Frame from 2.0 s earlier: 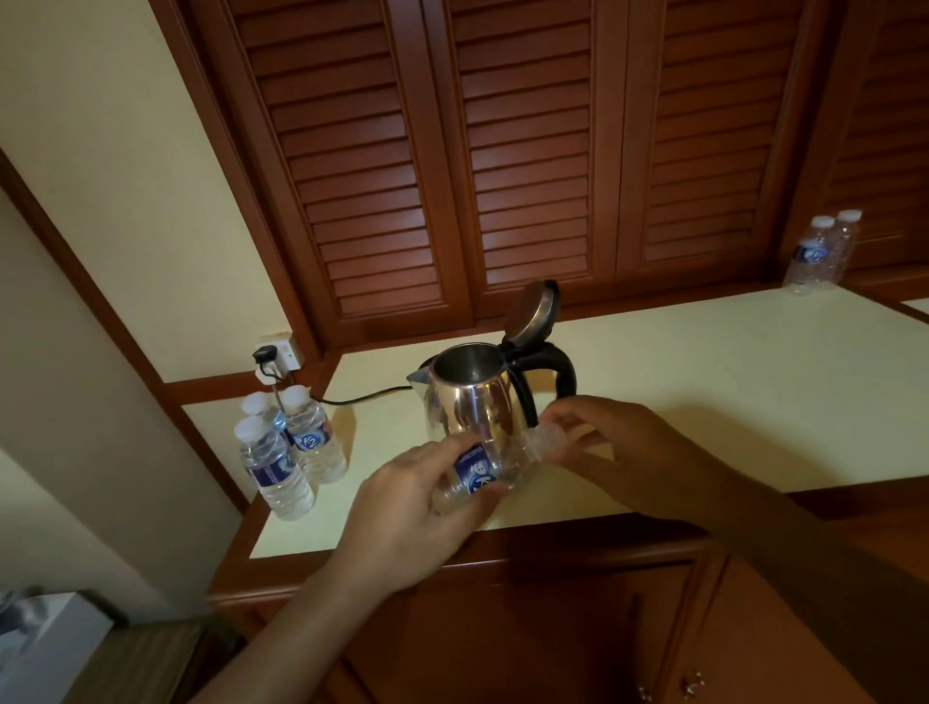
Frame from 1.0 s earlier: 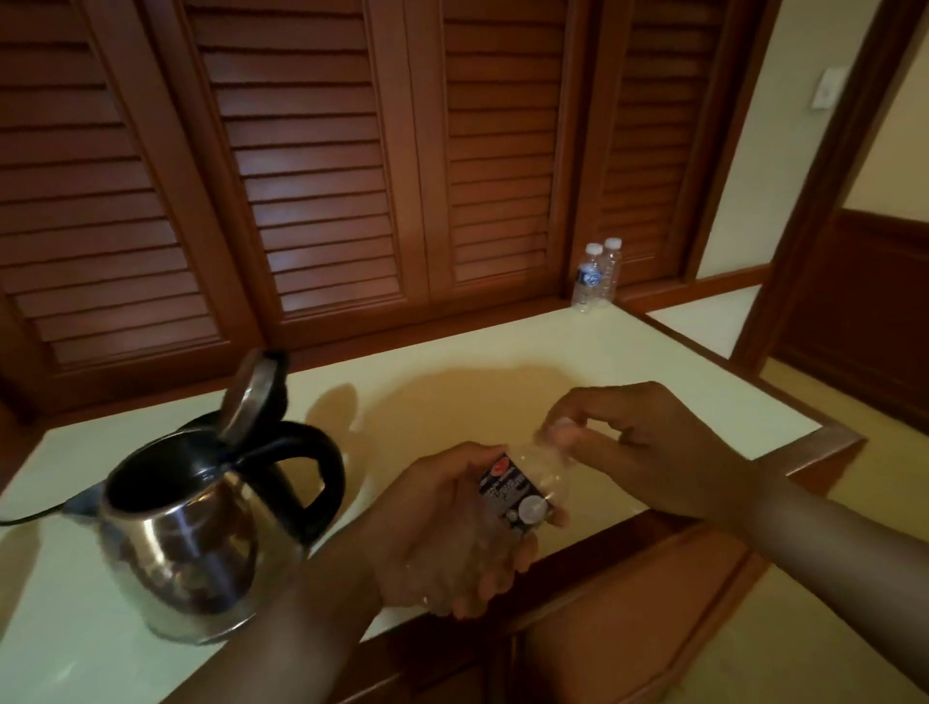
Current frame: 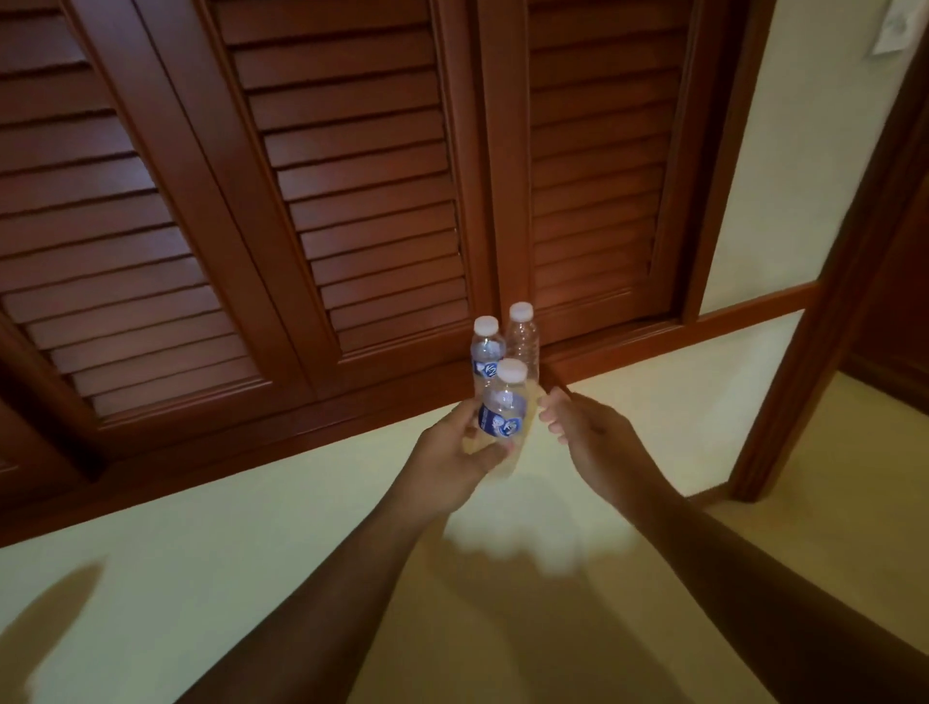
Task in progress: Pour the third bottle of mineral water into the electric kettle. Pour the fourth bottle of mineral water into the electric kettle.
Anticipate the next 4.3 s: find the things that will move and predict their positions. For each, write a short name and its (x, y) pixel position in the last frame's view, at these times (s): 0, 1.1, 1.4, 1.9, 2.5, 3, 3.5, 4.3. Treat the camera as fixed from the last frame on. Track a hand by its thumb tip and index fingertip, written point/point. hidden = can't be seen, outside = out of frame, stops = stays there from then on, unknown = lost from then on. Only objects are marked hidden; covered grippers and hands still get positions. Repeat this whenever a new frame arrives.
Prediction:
small plastic water bottle with blue label: (502, 417) (540, 371) stops
white bottle cap: (511, 370) (539, 330) stops
left hand: (508, 444)/(503, 402) (453, 478)/(457, 452) outside/(187, 619) unknown
right hand: (552, 395)/(540, 418) (482, 492)/(470, 465) (224, 682)/(210, 628) unknown

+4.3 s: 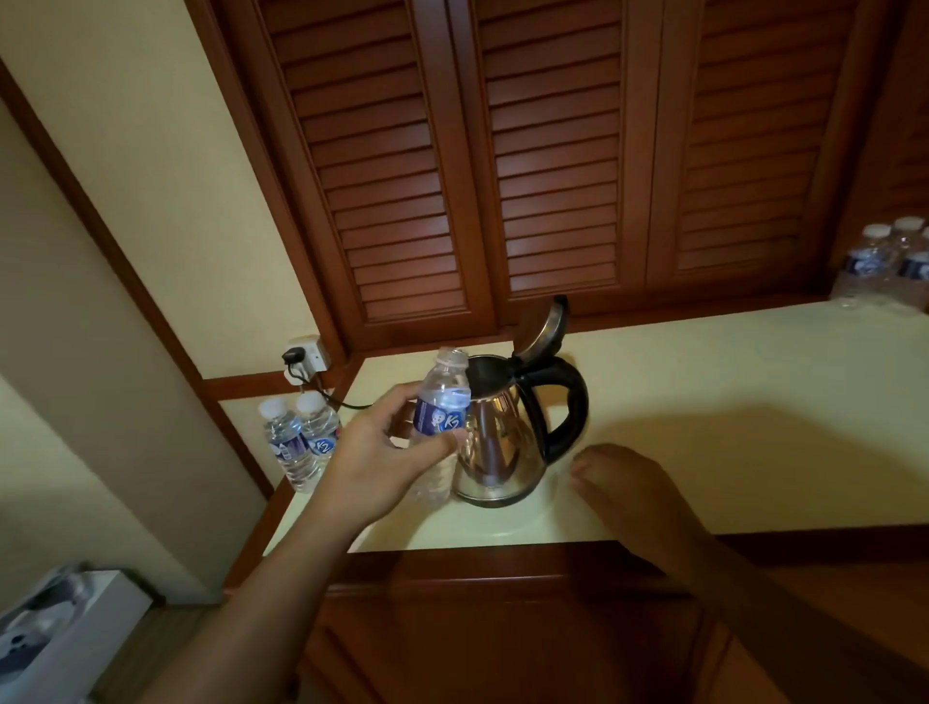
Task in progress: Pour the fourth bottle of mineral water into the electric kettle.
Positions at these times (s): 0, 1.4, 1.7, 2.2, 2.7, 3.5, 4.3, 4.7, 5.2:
small plastic water bottle with blue label: (438, 424) (432, 325) (435, 325) (408, 349) (436, 441) (563, 462) (852, 270) (911, 253) (897, 285)
white bottle cap: hidden hidden hidden (569, 478) (501, 421) (620, 385) (901, 232) outside outside
left hand: (459, 434)/(446, 390) (406, 359)/(465, 312) (409, 364)/(467, 316) (407, 377)/(438, 305) (447, 458)/(439, 412) (558, 432)/(570, 463) (874, 248)/(847, 275) (906, 283)/(901, 251) (925, 302)/(888, 287)
right hand: (577, 476)/(571, 481) (558, 498)/(575, 464) (562, 500)/(565, 474) (568, 493)/(564, 482) (504, 439)/(496, 410) (630, 400)/(594, 378) (857, 215)/(881, 251) outside/(927, 223) outside

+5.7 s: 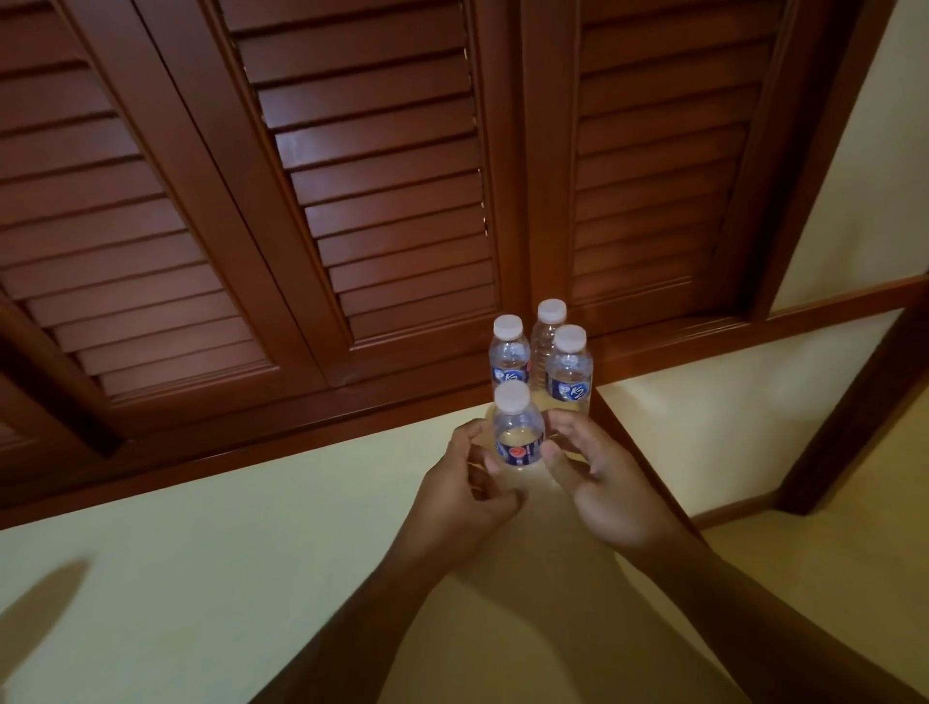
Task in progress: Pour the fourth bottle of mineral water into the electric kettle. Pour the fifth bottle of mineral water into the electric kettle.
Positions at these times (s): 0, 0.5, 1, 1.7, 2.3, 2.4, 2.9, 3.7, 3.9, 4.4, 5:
small plastic water bottle with blue label: (517, 438) (512, 420) (520, 405) hidden hidden hidden hidden hidden hidden hidden (491, 427)
white bottle cap: (512, 395) (508, 375) (514, 361) hidden hidden hidden hidden hidden hidden hidden (479, 385)
left hand: (521, 492)/(499, 432) (535, 456)/(500, 424) (535, 452)/(486, 431) outside outside outside outside unknown
right hand: (543, 446)/(534, 419) (547, 452)/(543, 428) (561, 470)/(557, 438) outside outside outside outside unknown

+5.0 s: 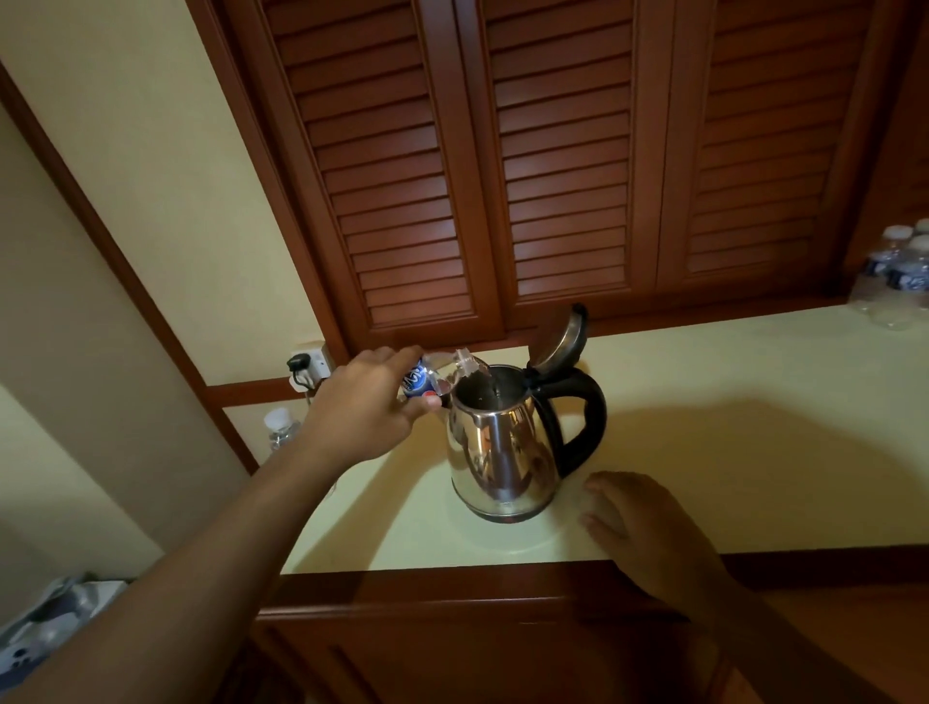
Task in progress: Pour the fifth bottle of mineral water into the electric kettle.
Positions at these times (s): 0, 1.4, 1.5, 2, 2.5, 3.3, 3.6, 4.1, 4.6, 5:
small plastic water bottle with blue label: (414, 382) (442, 329) (441, 327) (423, 395) (415, 527) (715, 477) (917, 386) outside outside outside
white bottle cap: hidden hidden hidden (568, 486) (475, 482) (794, 398) (886, 335) outside outside outside
left hand: (437, 392)/(418, 342) (417, 369)/(470, 326) (414, 369)/(468, 327) (450, 400)/(422, 359) (438, 543)/(432, 494) (718, 423)/(791, 498) outside/(928, 375) outside outside outside
right hand: (581, 521)/(586, 498) (581, 516)/(582, 491) (582, 516)/(587, 486) (562, 497)/(558, 475) (482, 505)/(460, 462) (763, 368)/(762, 409) outside outside outside outside

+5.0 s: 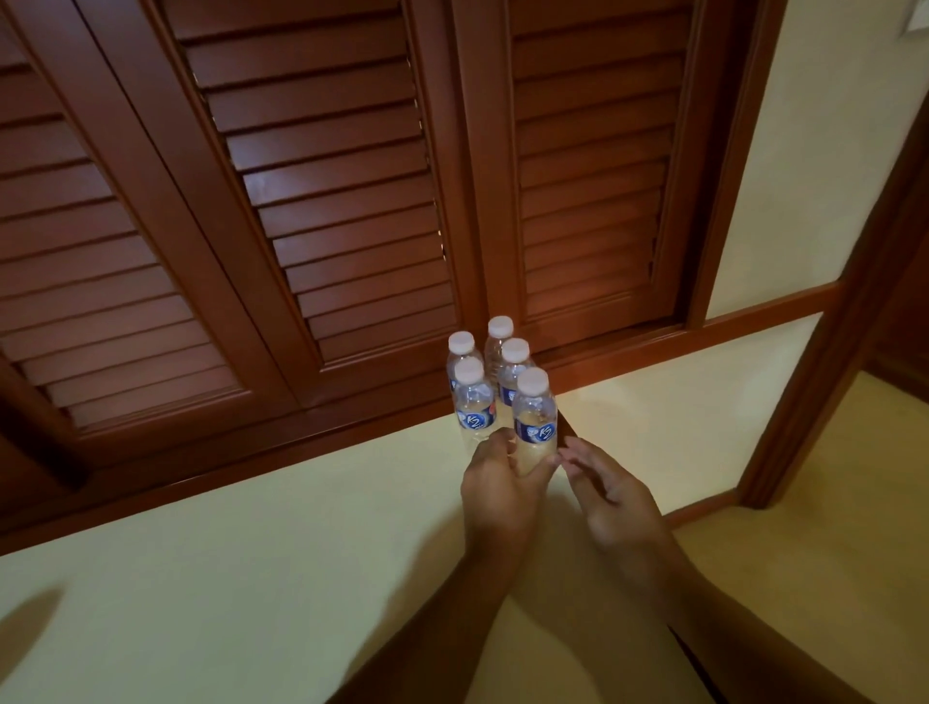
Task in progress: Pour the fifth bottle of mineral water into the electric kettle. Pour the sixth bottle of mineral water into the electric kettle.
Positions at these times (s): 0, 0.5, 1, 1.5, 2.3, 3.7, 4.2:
white bottle cap: (533, 380) (520, 365) stops
left hand: (555, 451)/(517, 436) (448, 538)/(446, 504) outside unknown
right hand: (570, 467)/(566, 438) (492, 557)/(482, 510) outside unknown

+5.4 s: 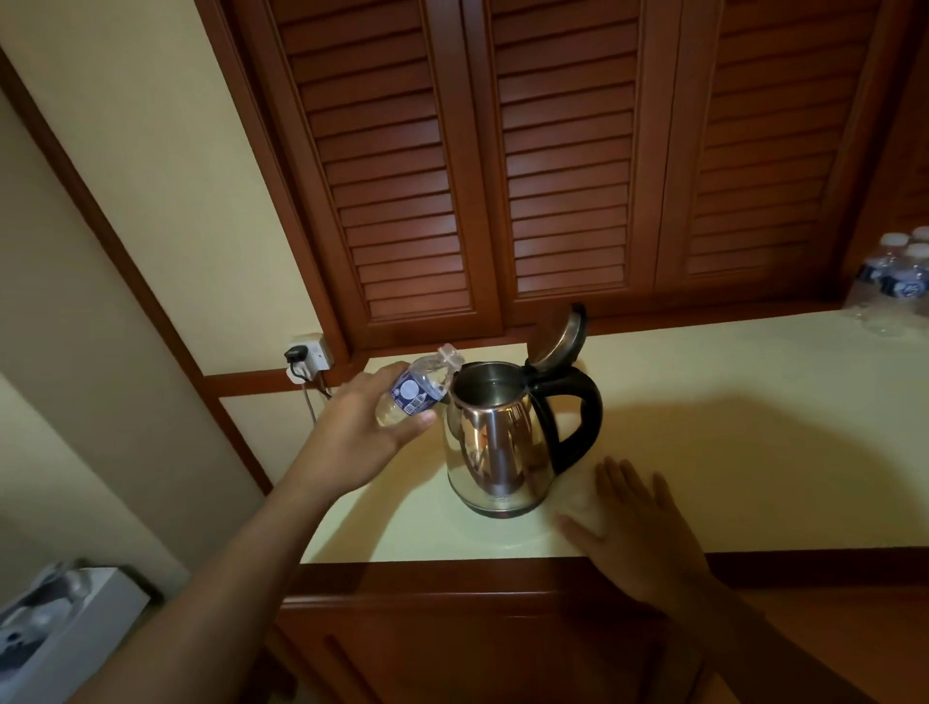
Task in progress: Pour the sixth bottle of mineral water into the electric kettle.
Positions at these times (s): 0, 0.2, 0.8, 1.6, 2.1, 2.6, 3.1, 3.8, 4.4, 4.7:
small plastic water bottle with blue label: (414, 392) (419, 385) (429, 358) (440, 331) (427, 362) (521, 500) (687, 516) outside outside outside
white bottle cap: hidden hidden hidden hidden (585, 494) (588, 482) (779, 494) hidden hidden outside
left hand: (431, 409)/(417, 366) (431, 398)/(418, 340) (394, 381)/(438, 330) (397, 367)/(462, 317) (436, 377)/(423, 321) (530, 520)/(518, 469) (687, 480)/(690, 488) outside outside outside
right hand: (562, 516)/(599, 458) (566, 516)/(598, 459) (566, 515)/(595, 462) (578, 512)/(578, 478) (582, 509)/(583, 484) (589, 503)/(577, 463) (764, 521)/(752, 492) outside outside outside

